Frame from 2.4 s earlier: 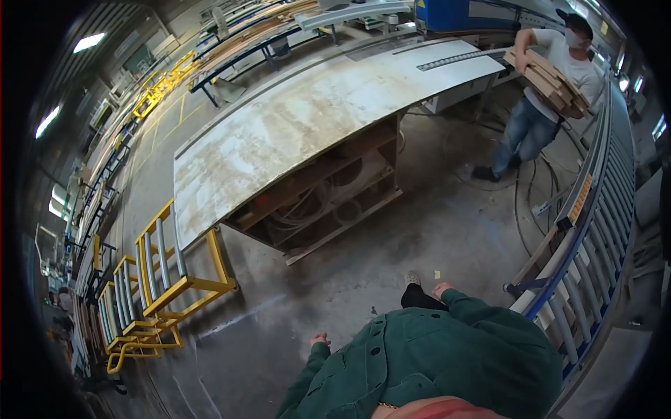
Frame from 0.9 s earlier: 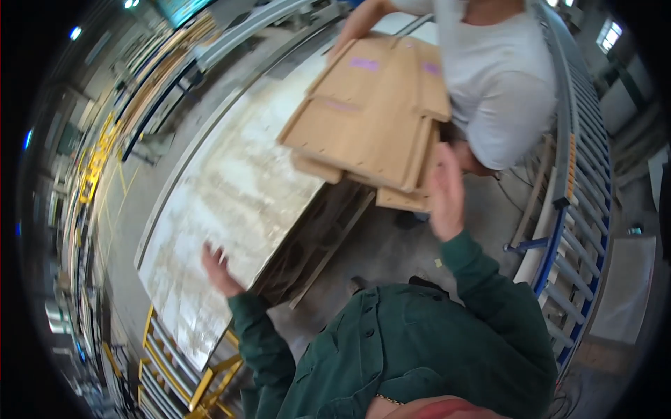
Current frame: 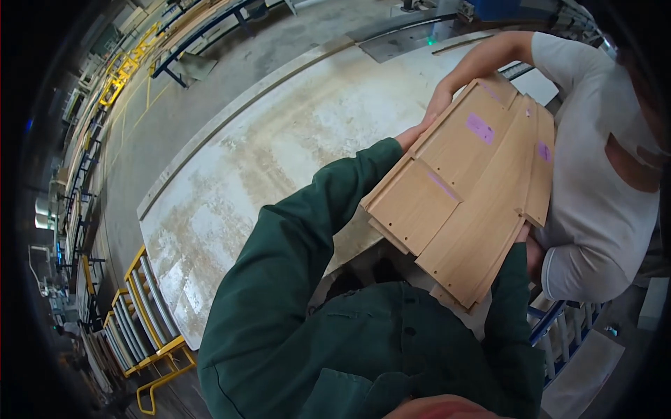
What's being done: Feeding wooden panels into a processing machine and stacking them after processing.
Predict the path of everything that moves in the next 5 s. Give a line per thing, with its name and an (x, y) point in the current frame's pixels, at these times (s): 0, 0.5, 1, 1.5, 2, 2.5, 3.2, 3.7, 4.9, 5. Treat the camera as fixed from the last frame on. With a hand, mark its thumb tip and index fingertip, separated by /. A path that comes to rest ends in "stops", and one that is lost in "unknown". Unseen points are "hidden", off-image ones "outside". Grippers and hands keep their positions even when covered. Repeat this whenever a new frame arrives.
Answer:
stack of wooden panels: (467, 189) (420, 175) (430, 164) (423, 153) (392, 152) (372, 142) (359, 131) (381, 125) stops
short grooved wooden panel: hidden hidden hidden hidden (481, 184) (481, 184) (481, 184) (481, 184) (497, 174) (507, 166)
left hand: (428, 113)/(443, 132) (371, 104)/(392, 122) (386, 103)/(402, 125) (372, 98)/(383, 120) (334, 105)/(345, 123) (315, 78)/(322, 96) (292, 62)/(297, 80) (293, 80)/(284, 56) (505, 156)/(507, 140) (505, 146)/(509, 131)
right hand: (512, 285)/(502, 271) (479, 190)/(456, 182) (495, 191)/(475, 179) unknown

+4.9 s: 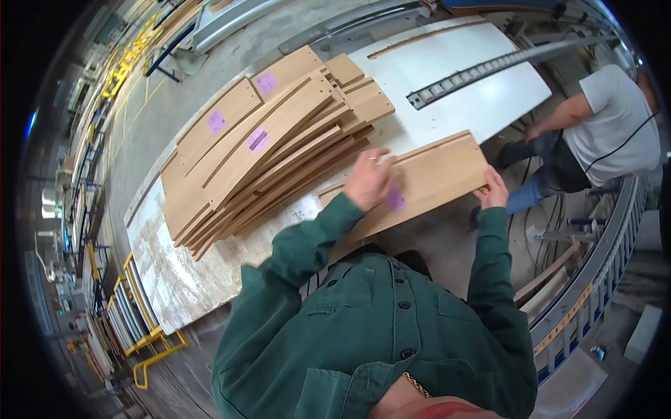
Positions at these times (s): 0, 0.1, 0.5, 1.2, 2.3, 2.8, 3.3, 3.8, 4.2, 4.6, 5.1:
short grooved wooden panel: (411, 185) (431, 176) (463, 149) (436, 66) (390, 29) (409, 21) (431, 18) (456, 15) (476, 9) hidden hidden
left hand: (389, 174)/(391, 156) (404, 159)/(410, 141) (388, 116)/(380, 103) (435, 78)/(407, 60) (358, 62)/(340, 64) (386, 46)/(371, 50) (422, 32)/(407, 35) (442, 24)/(429, 25) (462, 31)/(448, 23) (361, 180)/(351, 181) (263, 212)/(278, 200)
right hand: (488, 171)/(486, 166) (505, 159)/(503, 154) (530, 109)/(524, 105) (502, 58)/(498, 58) (413, 38)/(414, 39) (429, 33)/(431, 33) (456, 23)/(456, 23) (478, 31)/(477, 28) (487, 50)/(483, 48) (392, 74)/(374, 89) (375, 88)/(357, 99)

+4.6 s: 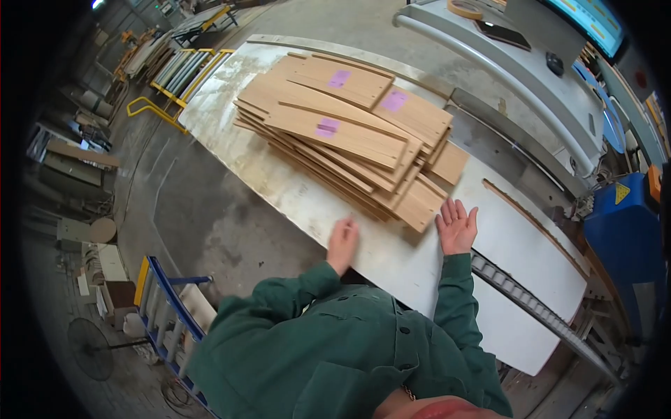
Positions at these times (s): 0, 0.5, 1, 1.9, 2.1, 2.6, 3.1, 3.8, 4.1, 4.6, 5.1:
stack of wooden panels: (346, 131) (339, 125) (341, 134) (353, 132) (346, 133) (325, 125) (296, 103) (291, 97) stops
left hand: (357, 228)/(356, 219) (294, 158)/(314, 165) (295, 162)/(309, 165) (294, 158)/(296, 156) (294, 158)/(292, 155) (278, 151)/(286, 149) (251, 118)/(259, 121) (232, 126)/(235, 123) (242, 115)/(247, 108) (246, 124)/(250, 116) (233, 124)/(237, 118)
right hand: (477, 209)/(456, 199) (456, 199)/(438, 188) (443, 213)/(432, 200) (458, 198)/(443, 184) (434, 189)/(425, 181) (386, 172)/(412, 160) (345, 131)/(367, 120) (322, 160)/(335, 153) (328, 159)/(339, 153) (342, 163)/(350, 158) (337, 165)/(346, 162)

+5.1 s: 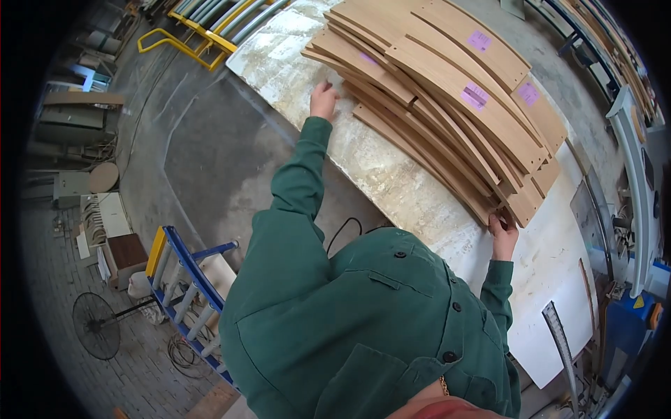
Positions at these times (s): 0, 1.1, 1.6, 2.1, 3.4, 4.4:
long grooved wooden panel: (419, 152) (413, 157) (411, 182) (439, 219) (593, 254) (601, 284)
left hand: (338, 94)/(343, 84) (342, 69)/(345, 88) (317, 122)/(319, 123) (317, 164)/(312, 128) (567, 232)/(563, 216) (591, 270)/(589, 261)
right hand: (493, 216)/(497, 210) (495, 206)/(499, 202) (480, 236)/(489, 235) (508, 283)/(523, 269) (581, 263)/(586, 272) (590, 285)/(596, 303)

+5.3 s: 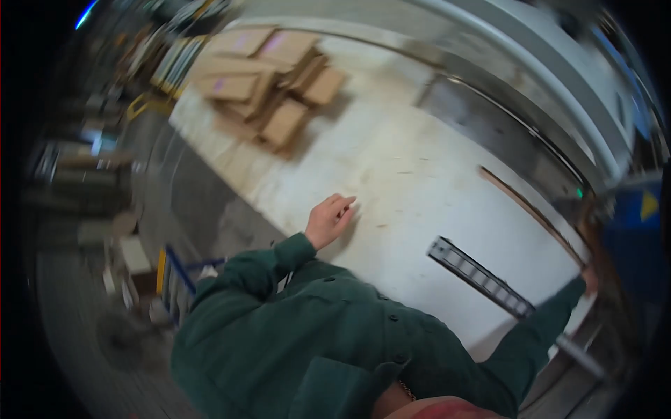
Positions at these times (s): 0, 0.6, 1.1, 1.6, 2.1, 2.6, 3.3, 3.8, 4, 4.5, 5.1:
long grooved wooden panel: (243, 131) (243, 131) (252, 136) (249, 138) (247, 149) (255, 174) (251, 234) (410, 217) (472, 195) (529, 162) (537, 166)
left hand: (350, 212)/(354, 201) (241, 160)/(238, 154) (221, 118)/(227, 121) (220, 111)/(226, 111) (217, 115)/(222, 122) (217, 154)/(221, 167) (195, 214)/(202, 214) (321, 176)/(320, 157) (400, 136)/(399, 125) (477, 121)/(468, 109) (472, 146)/(469, 128)
right hand: (591, 257)/(592, 274) (312, 161)/(327, 141) (301, 153)/(312, 154) (294, 157)/(311, 148) (288, 162)/(307, 153) (298, 181)/(313, 181) (339, 248)/(346, 241) (506, 264)/(512, 251) (536, 248)/(540, 242) (516, 215)/(532, 218) (495, 159)/(531, 186)

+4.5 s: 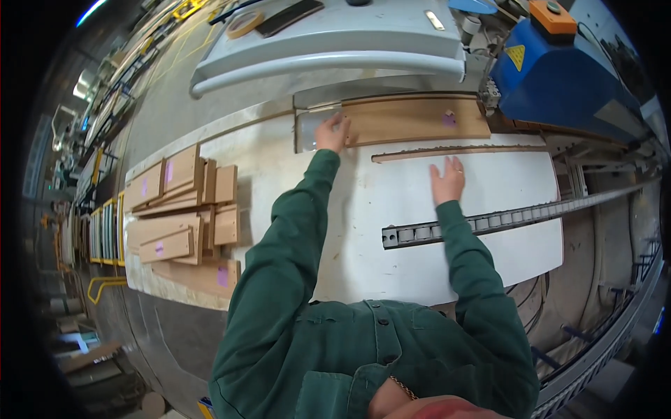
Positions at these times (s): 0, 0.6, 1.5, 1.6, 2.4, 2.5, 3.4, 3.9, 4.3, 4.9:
long grooved wooden panel: (414, 120) (423, 117) (428, 118) (432, 116) (489, 119) (492, 119) (540, 130) hidden hidden hidden
left hand: (353, 125)/(341, 120) (362, 145)/(351, 134) (357, 145)/(346, 133) (354, 146)/(343, 133) (334, 267)/(332, 258) (329, 271)/(327, 262) (286, 310)/(282, 307) (194, 289)/(188, 290) (158, 256)/(158, 255) (161, 250)/(163, 257)
right hand: (435, 166)/(450, 157) (386, 140)/(428, 136) (369, 139)/(418, 134) (371, 138)/(421, 134) (455, 135)/(494, 134) (463, 135)/(501, 133) (532, 132)/(543, 142) (347, 211)/(343, 205) (262, 279)/(261, 262) (245, 275)/(251, 262)

